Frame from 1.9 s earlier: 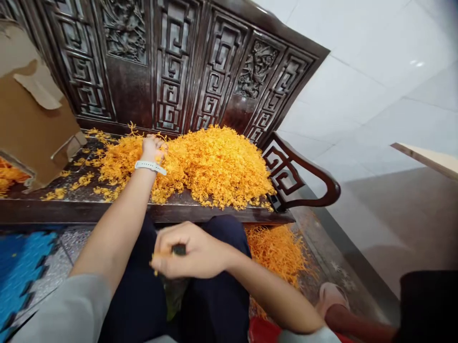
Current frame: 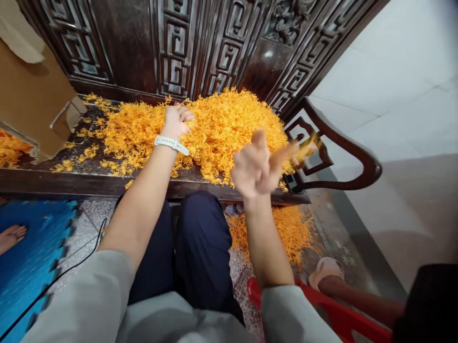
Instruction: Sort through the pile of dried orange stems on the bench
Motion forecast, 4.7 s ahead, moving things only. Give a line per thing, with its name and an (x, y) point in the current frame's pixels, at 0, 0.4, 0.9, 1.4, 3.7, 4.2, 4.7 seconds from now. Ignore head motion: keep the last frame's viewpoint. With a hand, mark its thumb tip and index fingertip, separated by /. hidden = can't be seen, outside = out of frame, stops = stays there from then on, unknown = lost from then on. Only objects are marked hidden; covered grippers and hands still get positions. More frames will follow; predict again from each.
bunch of orange stems: hidden (194, 132) (191, 135) (151, 51) hidden hidden (297, 163)
left hand: (184, 105)/(175, 109) (194, 108)/(186, 111) (187, 110)/(180, 116) (111, 25)/(118, 32) (192, 233)/(194, 234) (198, 211)/(198, 210) (204, 214)/(206, 215)
right hand: (250, 150)/(226, 178) (205, 137)/(210, 152) (206, 151)/(211, 164) (221, 167)/(221, 179) unknown

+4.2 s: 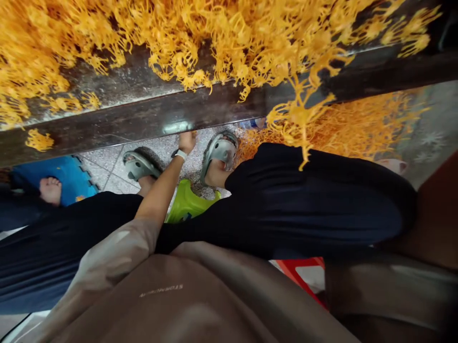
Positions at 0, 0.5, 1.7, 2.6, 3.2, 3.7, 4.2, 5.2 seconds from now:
left hand: (197, 134)/(198, 133) (201, 141)/(204, 141) unknown

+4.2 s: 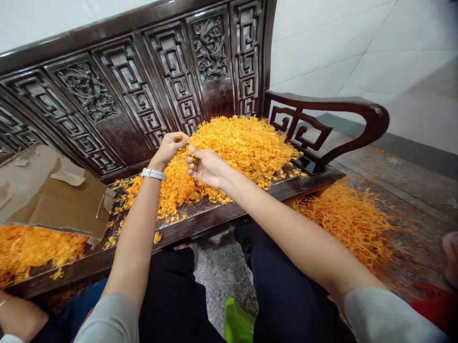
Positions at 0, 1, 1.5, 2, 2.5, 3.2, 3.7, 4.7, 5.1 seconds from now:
bunch of orange stems: (185, 149) (177, 136) (200, 142) (206, 145) (194, 142) (177, 137) (176, 137) (181, 142) (189, 144)
left hand: (192, 140)/(188, 144) (178, 120)/(181, 125) (210, 130)/(209, 138) (215, 141)/(212, 143) (197, 134)/(196, 132) (182, 119)/(181, 126) (181, 119)/(179, 125) (187, 133)/(182, 132) (201, 137)/(197, 140)
right hand: (182, 144)/(190, 154) (208, 126)/(198, 137) (200, 140)/(205, 143) (205, 141)/(209, 144) (201, 145)/(200, 148) (208, 144)/(204, 149) (207, 176)/(205, 178) (179, 246)/(186, 246) (210, 141)/(204, 145)

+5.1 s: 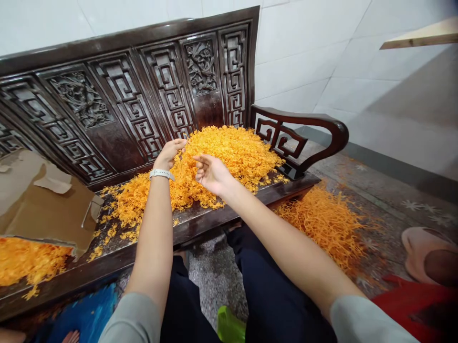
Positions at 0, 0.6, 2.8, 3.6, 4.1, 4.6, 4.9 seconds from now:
bunch of orange stems: (180, 151) (181, 151) (193, 150) (169, 154) (173, 138) (171, 140) (197, 148)
left hand: (192, 144)/(188, 146) (189, 146)/(186, 149) (193, 157)/(201, 145) (171, 154)/(169, 154) (177, 145)/(177, 143) (181, 145)/(178, 138) (199, 157)/(206, 144)
right hand: (200, 148)/(195, 151) (202, 152)/(206, 147) (182, 150)/(192, 155) (183, 255)/(190, 235) (216, 154)/(219, 170) (211, 142)/(203, 146) (191, 144)/(202, 146)

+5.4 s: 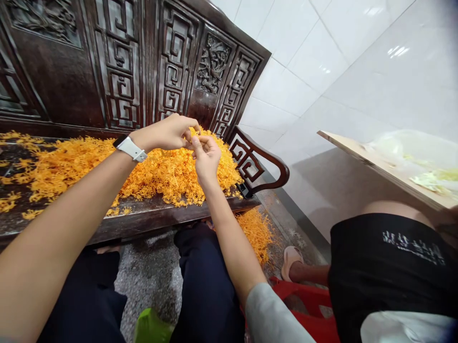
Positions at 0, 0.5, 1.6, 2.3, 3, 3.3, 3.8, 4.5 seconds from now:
bunch of orange stems: (193, 136) (172, 111) (169, 124) (155, 119) (165, 120) (180, 132) (161, 116) (161, 112)
left hand: (193, 148)/(198, 140) (169, 116)/(166, 111) (175, 128)/(168, 131) (162, 125)/(151, 128) (171, 123)/(166, 126) (186, 133)/(180, 134) (168, 117)/(163, 119) (165, 113)/(161, 112)
right hand: (193, 136)/(195, 143) (209, 192)/(192, 210) (229, 137)/(211, 137) unknown

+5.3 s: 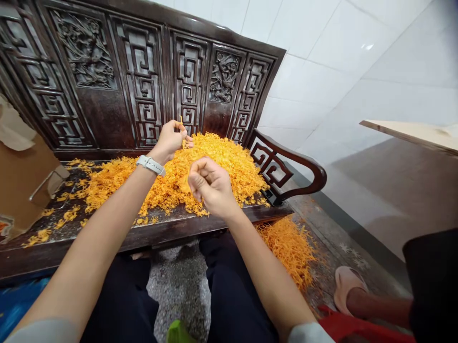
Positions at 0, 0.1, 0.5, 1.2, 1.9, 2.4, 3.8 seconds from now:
bunch of orange stems: (182, 133) (184, 136) (206, 140) (212, 145) (202, 105) (226, 100) (134, 126)
left hand: (190, 134)/(185, 130) (190, 135)/(184, 130) (208, 140)/(206, 135) (215, 148)/(214, 140) (210, 95)/(211, 99) (224, 107)/(226, 107) (137, 105)/(135, 116)
right hand: (192, 166)/(195, 174) (190, 167)/(196, 171) (203, 160)/(206, 166) (211, 164)/(211, 169) (221, 154)/(233, 141) (227, 163)/(226, 173) (191, 197)/(192, 203)

